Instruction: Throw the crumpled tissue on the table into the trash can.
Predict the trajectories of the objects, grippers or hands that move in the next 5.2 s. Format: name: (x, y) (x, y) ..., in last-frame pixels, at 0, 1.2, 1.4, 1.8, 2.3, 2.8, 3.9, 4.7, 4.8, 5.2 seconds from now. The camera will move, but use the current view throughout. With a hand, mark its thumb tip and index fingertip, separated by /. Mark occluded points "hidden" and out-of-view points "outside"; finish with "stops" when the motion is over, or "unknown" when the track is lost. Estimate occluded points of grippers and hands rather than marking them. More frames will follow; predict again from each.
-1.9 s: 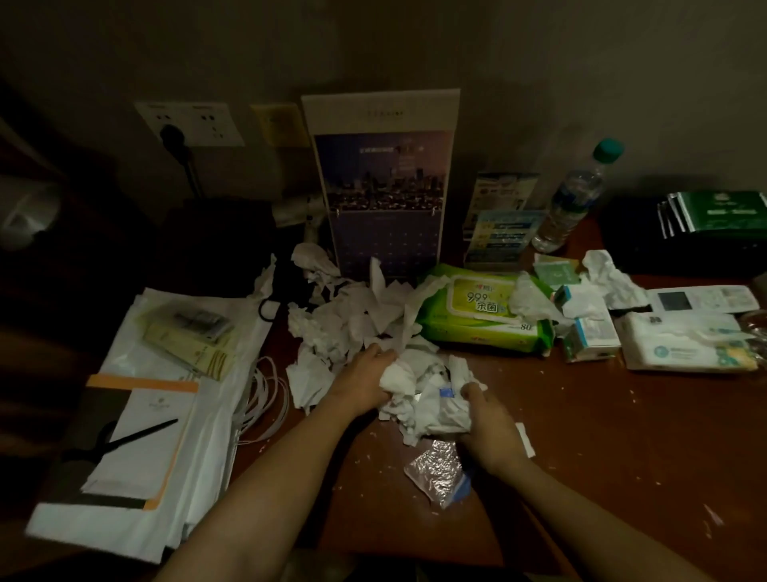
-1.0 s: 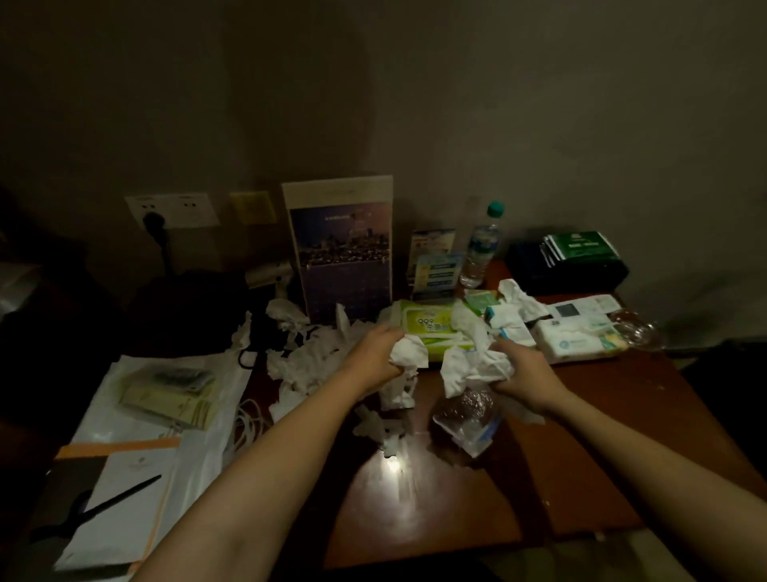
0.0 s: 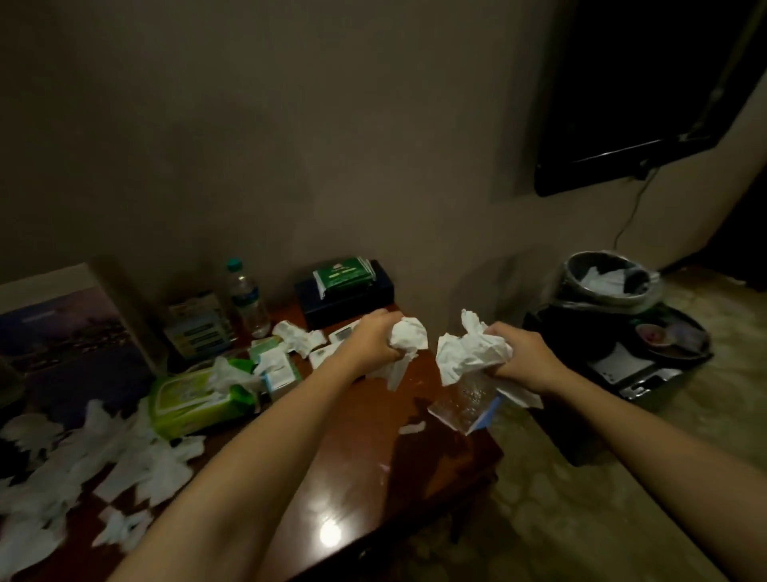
crumpled white tissue: (407, 337) (634, 250) (620, 248) (588, 251) (572, 276) (583, 266) (602, 272) (634, 276) (634, 276) hidden
tissue wad with plastic wrapper: (471, 355) (662, 264) (639, 258) (605, 261) (577, 299) (585, 286) (605, 294) (605, 294) (605, 294) hidden
left hand: (404, 347)/(401, 315) (638, 257)/(625, 245) (624, 254)/(609, 244) (591, 256)/(581, 249) (578, 277)/(562, 268) (589, 268)/(574, 260) (623, 282)/(587, 266) (621, 274)/(593, 261) (623, 282)/(593, 270) (612, 395)/(567, 382)
right hand: (481, 372)/(481, 345) (701, 258)/(691, 245) (677, 247)/(666, 234) (634, 246)/(627, 239) (601, 283)/(588, 275) (618, 280)/(590, 258) (634, 268)/(610, 254) (644, 253)/(617, 239) (642, 261)/(613, 248) (615, 346)/(580, 333)

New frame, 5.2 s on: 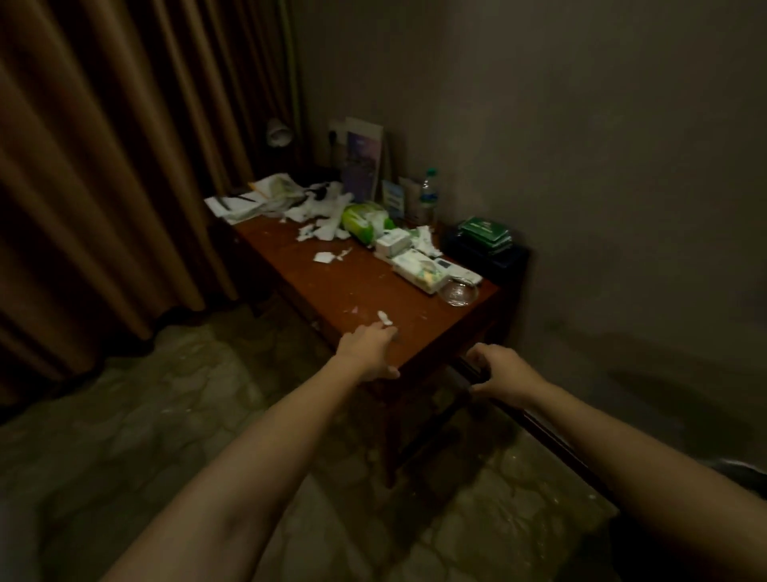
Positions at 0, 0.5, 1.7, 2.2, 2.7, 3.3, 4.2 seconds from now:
small crumpled tissue scrap: hidden (304, 233) (304, 233) (304, 233) (304, 233) (298, 222) (281, 194)
left hand: (400, 371)/(396, 333) (289, 326)/(285, 302) (338, 279)/(354, 271) (342, 282)/(355, 274) (313, 255)/(323, 246) (298, 236)/(314, 228) (296, 227)/(312, 208)
right hand: (468, 387)/(466, 353) (344, 319)/(345, 300) (372, 306)/(385, 303) (380, 317)/(385, 317) (338, 263)/(338, 263) (313, 256)/(336, 244) (322, 230)/(325, 227)

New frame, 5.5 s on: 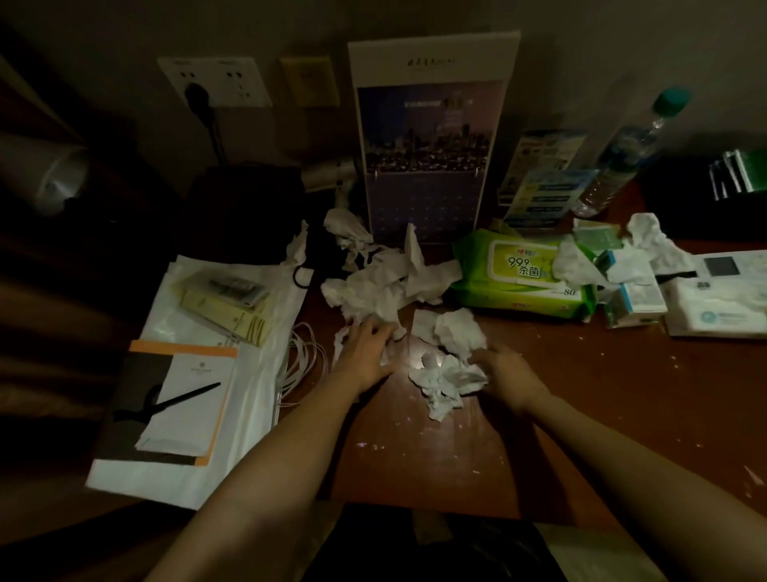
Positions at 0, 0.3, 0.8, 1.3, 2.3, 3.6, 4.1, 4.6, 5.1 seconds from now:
bunch of torn white tissues: (360, 342) (392, 347) (410, 364) (441, 375) (411, 357) (441, 385) (426, 369) (427, 375) (446, 369)
crumpled white tissue wad: (457, 348) (462, 344) (462, 348) (491, 358) (449, 341) (482, 375) (485, 364) stops
left hand: (398, 367)/(395, 323) (404, 367)/(409, 319) (434, 405)/(403, 324) (446, 392)/(437, 343) (413, 384)/(407, 312) (443, 390)/(432, 358) (429, 378)/(421, 345) (421, 426)/(422, 342) (441, 398)/(459, 341)
right hand: (472, 386)/(468, 361) (467, 388)/(475, 373) (467, 391)/(482, 375) (497, 396)/(504, 381) (459, 371)/(462, 313) (497, 397)/(501, 386) (508, 388)/(506, 381) (510, 394)/(511, 385) (507, 386)/(512, 377)

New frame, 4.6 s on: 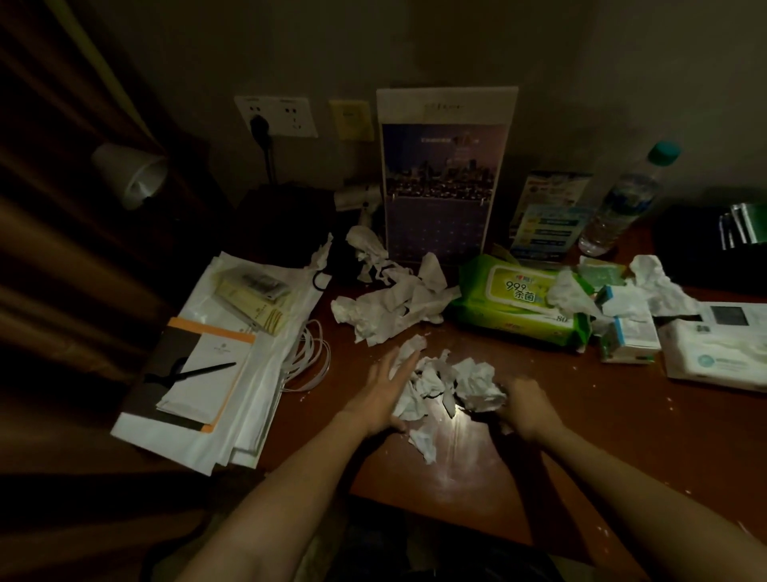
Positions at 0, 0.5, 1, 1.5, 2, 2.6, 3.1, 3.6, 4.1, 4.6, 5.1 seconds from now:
bunch of torn white tissues: (419, 382) (439, 380) (427, 383) (430, 362) (495, 381) outside outside outside outside outside outside
crumpled white tissue wad: (477, 385) (482, 384) (483, 387) (499, 359) (592, 391) outside outside outside outside outside outside
left hand: (406, 428)/(417, 348) (430, 405)/(453, 354) (430, 398)/(430, 367) (435, 372)/(427, 344) (511, 400)/(501, 357) outside outside outside outside outside outside
right hand: (496, 410)/(496, 399) (494, 402)/(499, 393) (494, 409)/(509, 397) (512, 380)/(513, 370) (605, 432)/(628, 438) outside unknown

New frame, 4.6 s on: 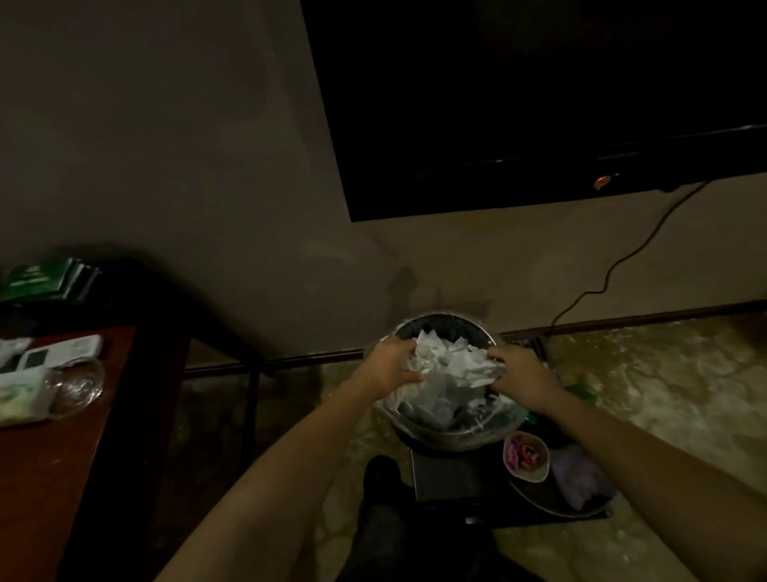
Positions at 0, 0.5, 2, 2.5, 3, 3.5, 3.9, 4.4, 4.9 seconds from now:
bunch of torn white tissues: (419, 366) (408, 364) (425, 383) (425, 383) hidden hidden hidden hidden hidden
crumpled white tissue wad: (471, 367) (444, 377) (453, 381) (453, 381) hidden hidden hidden hidden hidden
left hand: (424, 375)/(412, 358) (411, 369)/(403, 352) (411, 389)/(403, 347) (267, 448)/(261, 401) outside outside outside outside outside
right hand: (488, 383)/(492, 377) (455, 382)/(453, 372) (453, 371)/(445, 340) (335, 428)/(324, 385) outside outside outside outside outside

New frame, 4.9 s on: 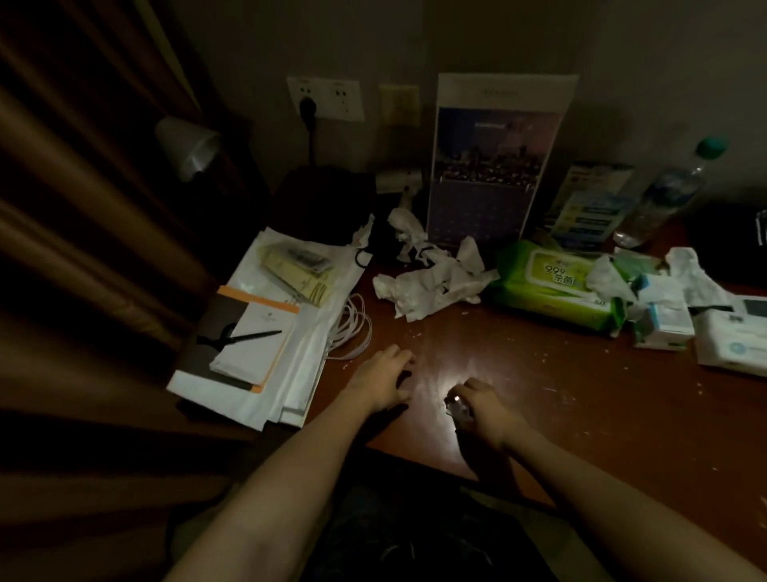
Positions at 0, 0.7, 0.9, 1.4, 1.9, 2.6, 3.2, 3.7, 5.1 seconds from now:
small crumpled tissue scrap: (457, 408) (445, 334) hidden hidden hidden hidden hidden hidden hidden
large crumpled white tissue: (435, 284) (435, 284) (434, 282) (430, 292) (429, 290) (435, 311) (423, 261) (397, 254) (388, 254)
twisted white tissue: (409, 233) (409, 233) (409, 233) (409, 233) (409, 233) (409, 233) (409, 233) (409, 233) (418, 246)
left hand: (411, 392)/(414, 356) (408, 325)/(413, 299) (408, 302)/(411, 270) (417, 290)/(417, 238) (417, 305)/(426, 246) (418, 315)/(433, 288) (405, 254)/(407, 243) (381, 253)/(382, 214) (380, 244)/(381, 219)
right hand: (452, 411)/(447, 399) (446, 328)/(453, 335) (449, 291)/(451, 292) (447, 294)/(451, 262) (451, 287)/(452, 274) (456, 304)/(454, 286) (437, 264)/(442, 245) (422, 259)/(428, 240) (409, 269)/(426, 255)

